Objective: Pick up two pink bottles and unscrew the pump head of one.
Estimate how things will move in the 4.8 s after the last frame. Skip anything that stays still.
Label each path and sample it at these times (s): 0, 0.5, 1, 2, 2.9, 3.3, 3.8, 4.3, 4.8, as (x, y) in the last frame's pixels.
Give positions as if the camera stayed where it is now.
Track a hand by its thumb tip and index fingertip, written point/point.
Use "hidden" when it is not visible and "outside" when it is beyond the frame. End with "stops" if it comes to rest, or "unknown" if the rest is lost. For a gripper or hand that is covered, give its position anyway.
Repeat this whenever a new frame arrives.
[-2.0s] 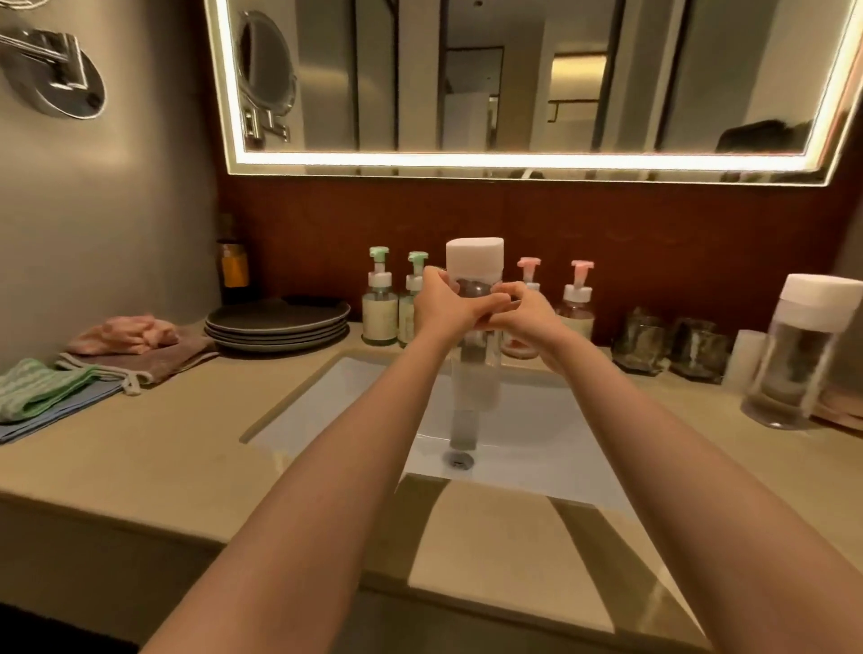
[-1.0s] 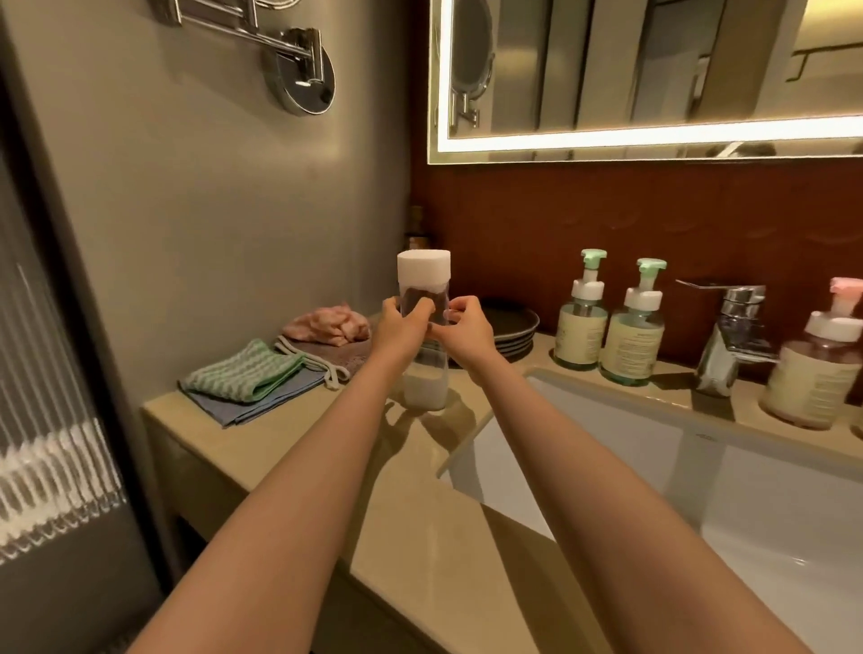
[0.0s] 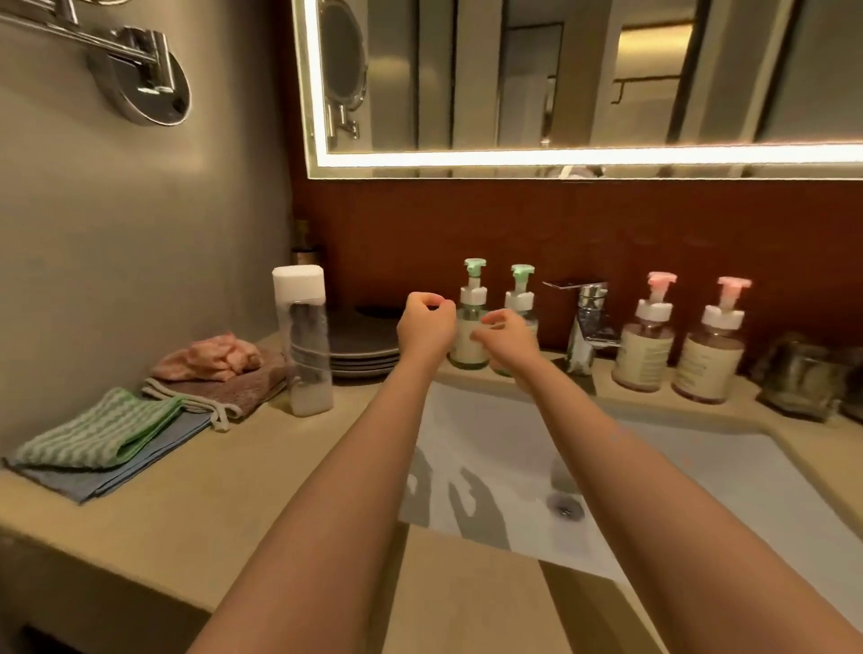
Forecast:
pink soap bottle: (643, 355) (643, 355) (643, 355) (674, 359) outside outside outside outside outside
pink pump head with white collar: (657, 297) (657, 297) (657, 297) (677, 292) outside outside outside outside outside
pink soap bottle with pump: (711, 352) (711, 352) (711, 352) (759, 354) outside outside outside stops
left hand: (443, 302)/(442, 298) (687, 317)/(674, 313) (673, 350)/(617, 336) (710, 376)/(652, 333) outside outside outside outside outside
right hand: (471, 330)/(479, 320) (723, 349)/(722, 340) (713, 362)/(755, 348) (722, 368)/(779, 360) outside outside outside outside outside

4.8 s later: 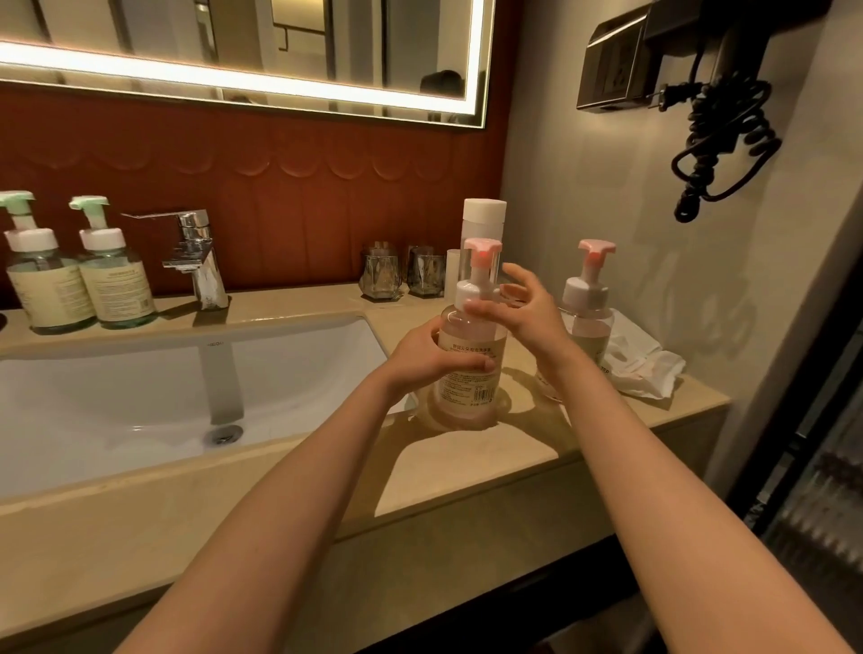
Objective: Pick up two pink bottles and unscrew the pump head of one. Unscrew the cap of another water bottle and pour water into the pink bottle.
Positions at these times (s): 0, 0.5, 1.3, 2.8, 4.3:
pink soap bottle: (469, 365) (448, 356) (425, 368) (416, 374) (418, 358)
pink pump head with white collar: (479, 275) (459, 269) (432, 271) (469, 365) (475, 355)
left hand: (488, 360)/(478, 324) (474, 351)/(456, 314) (450, 361)/(433, 318) (444, 388)/(430, 325) (405, 223)/(419, 241)
right hand: (462, 300)/(496, 266) (443, 287)/(485, 261) (412, 294)/(447, 267) (472, 367)/(458, 346) (446, 248)/(482, 231)

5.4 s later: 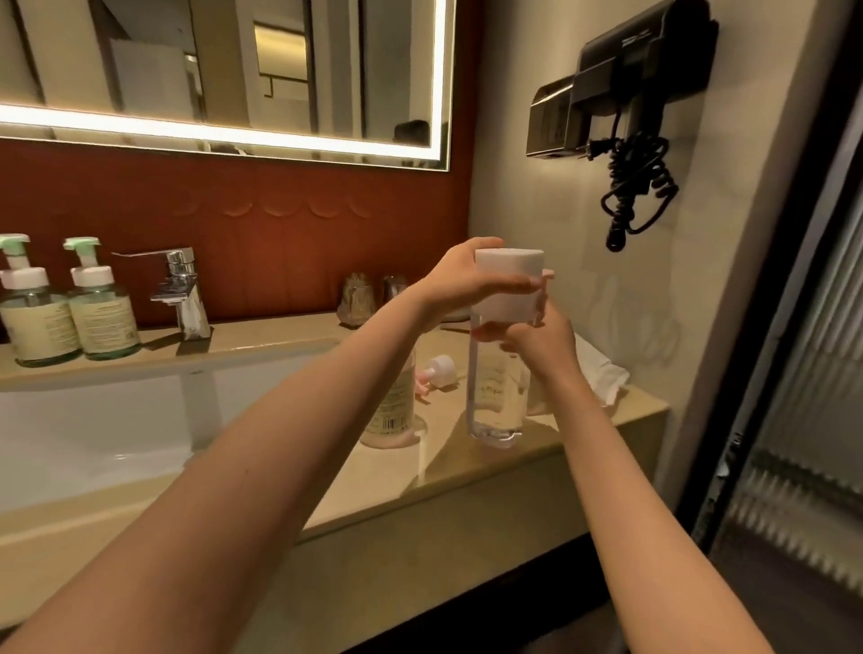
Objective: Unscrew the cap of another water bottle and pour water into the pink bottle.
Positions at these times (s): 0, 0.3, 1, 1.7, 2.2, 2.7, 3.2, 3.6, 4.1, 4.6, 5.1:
pink soap bottle: (391, 402) (391, 402) (391, 402) (391, 402) (391, 402) (391, 402) (391, 402) (391, 402) (391, 402) (383, 389) (365, 405)
clear water bottle: (502, 361) (519, 376) (528, 376) (519, 376) (516, 375) (519, 372) (543, 371) (559, 373) (542, 387) (487, 389) (440, 399)
white water bottle cap: (510, 267) (524, 286) (538, 285) (520, 280) (517, 280) (519, 254) (488, 302) (499, 406) (475, 419) stops
left hand: (531, 281)/(515, 256) (559, 294)/(505, 256) (550, 301)/(515, 256) (553, 284)/(500, 260) (541, 282)/(496, 262) (545, 256)/(485, 236) (514, 313)/(471, 273) (513, 418)/(484, 369) (475, 371)/(477, 324) (425, 371)/(354, 327) (405, 389)/(361, 343)
right hand: (476, 328)/(510, 287) (495, 331)/(532, 296) (497, 337)/(543, 313) (491, 336)/(545, 306) (487, 334)/(536, 308) (485, 333)/(538, 308) (508, 339)/(559, 319) (522, 338)/(575, 322) (506, 354)/(561, 328) (453, 354)/(511, 312) (405, 386)/(436, 317)

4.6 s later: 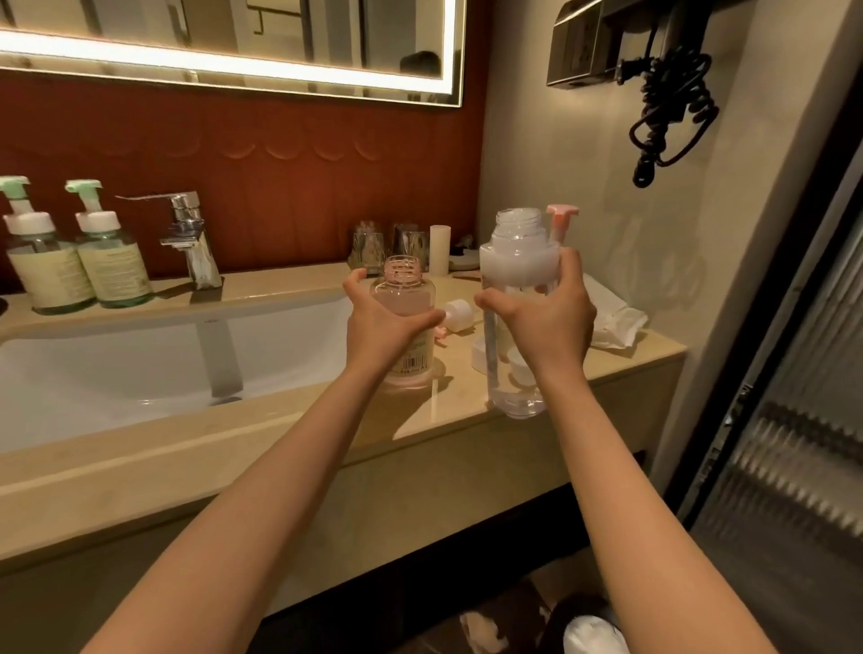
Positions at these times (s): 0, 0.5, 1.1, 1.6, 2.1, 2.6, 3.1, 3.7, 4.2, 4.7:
pink soap bottle: (405, 328) (378, 342) (321, 339) (311, 340) (316, 342) stops
clear water bottle: (519, 317) (479, 326) (466, 288) (472, 276) (471, 270) stops
left hand: (445, 311)/(372, 268) (426, 328)/(379, 283) (390, 329)/(340, 281) stops
right hand: (476, 290)/(536, 247) (428, 323)/(458, 254) (414, 308)/(415, 233) (414, 291)/(406, 222) (415, 280)/(402, 214) stops

